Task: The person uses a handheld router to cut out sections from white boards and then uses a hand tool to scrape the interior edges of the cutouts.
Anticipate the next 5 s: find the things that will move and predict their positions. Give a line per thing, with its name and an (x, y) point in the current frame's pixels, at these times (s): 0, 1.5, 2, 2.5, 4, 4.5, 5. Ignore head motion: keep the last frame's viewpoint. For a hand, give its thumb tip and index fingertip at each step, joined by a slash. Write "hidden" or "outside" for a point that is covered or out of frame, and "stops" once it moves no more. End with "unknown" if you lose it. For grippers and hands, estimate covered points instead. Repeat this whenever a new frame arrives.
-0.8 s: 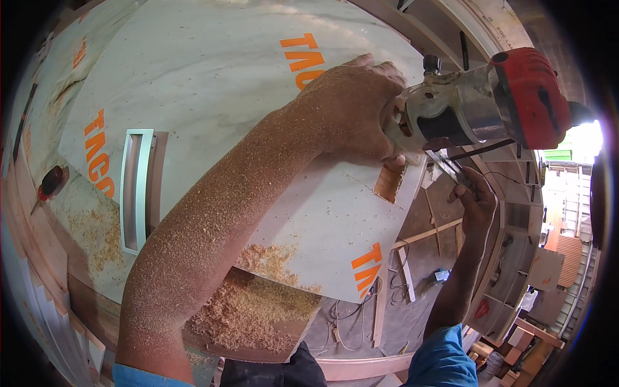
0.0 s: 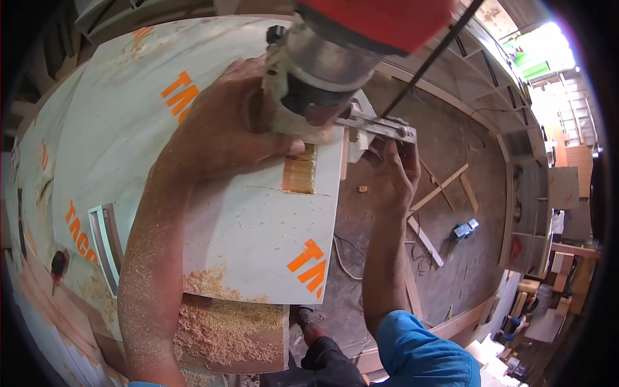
red and silver handheld router: (331, 56) (366, 54) (335, 60) (338, 55) (356, 70) (538, 190) (480, 197)
rectangular aluminium recessed handle: (104, 250) (104, 250) (104, 250) (104, 250) (104, 250) (104, 250) (118, 236)
left hand: (300, 152)/(297, 90) (299, 143)/(299, 91) (297, 145)/(290, 81) (300, 150)/(293, 88) (293, 150)/(284, 75) (182, 195)/(144, 176) (140, 239)/(119, 242)
right hand: (392, 143)/(390, 126) (412, 146)/(405, 134) (401, 139)/(396, 128) (404, 141)/(396, 131) (315, 68)/(339, 61) (537, 175)/(536, 163) (476, 196)/(469, 194)

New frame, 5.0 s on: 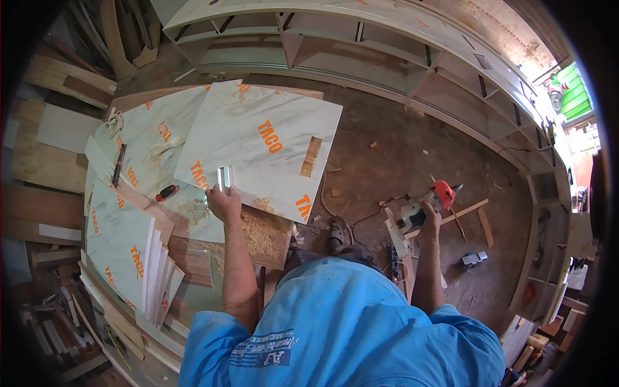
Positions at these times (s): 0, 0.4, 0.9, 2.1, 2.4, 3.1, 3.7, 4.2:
red and silver handheld router: (428, 203) (439, 196) (442, 207) (440, 194) (437, 190) stops
rectangular aluminium recessed handle: (224, 181) (314, 152) stops
left hand: (231, 187)/(218, 187) (316, 165)/(305, 161) (317, 160)/(303, 155) (319, 161)/(303, 151) (320, 162)/(307, 153) (319, 159)/(306, 150) (306, 171)/(307, 166) (318, 169)/(311, 168)
right hand: (422, 201)/(421, 200) (441, 187)/(436, 187) (445, 198)/(441, 199) (444, 186)/(441, 186) (441, 181)/(436, 182) (440, 181)/(436, 182) (440, 184)/(437, 183) (434, 183)/(430, 183)

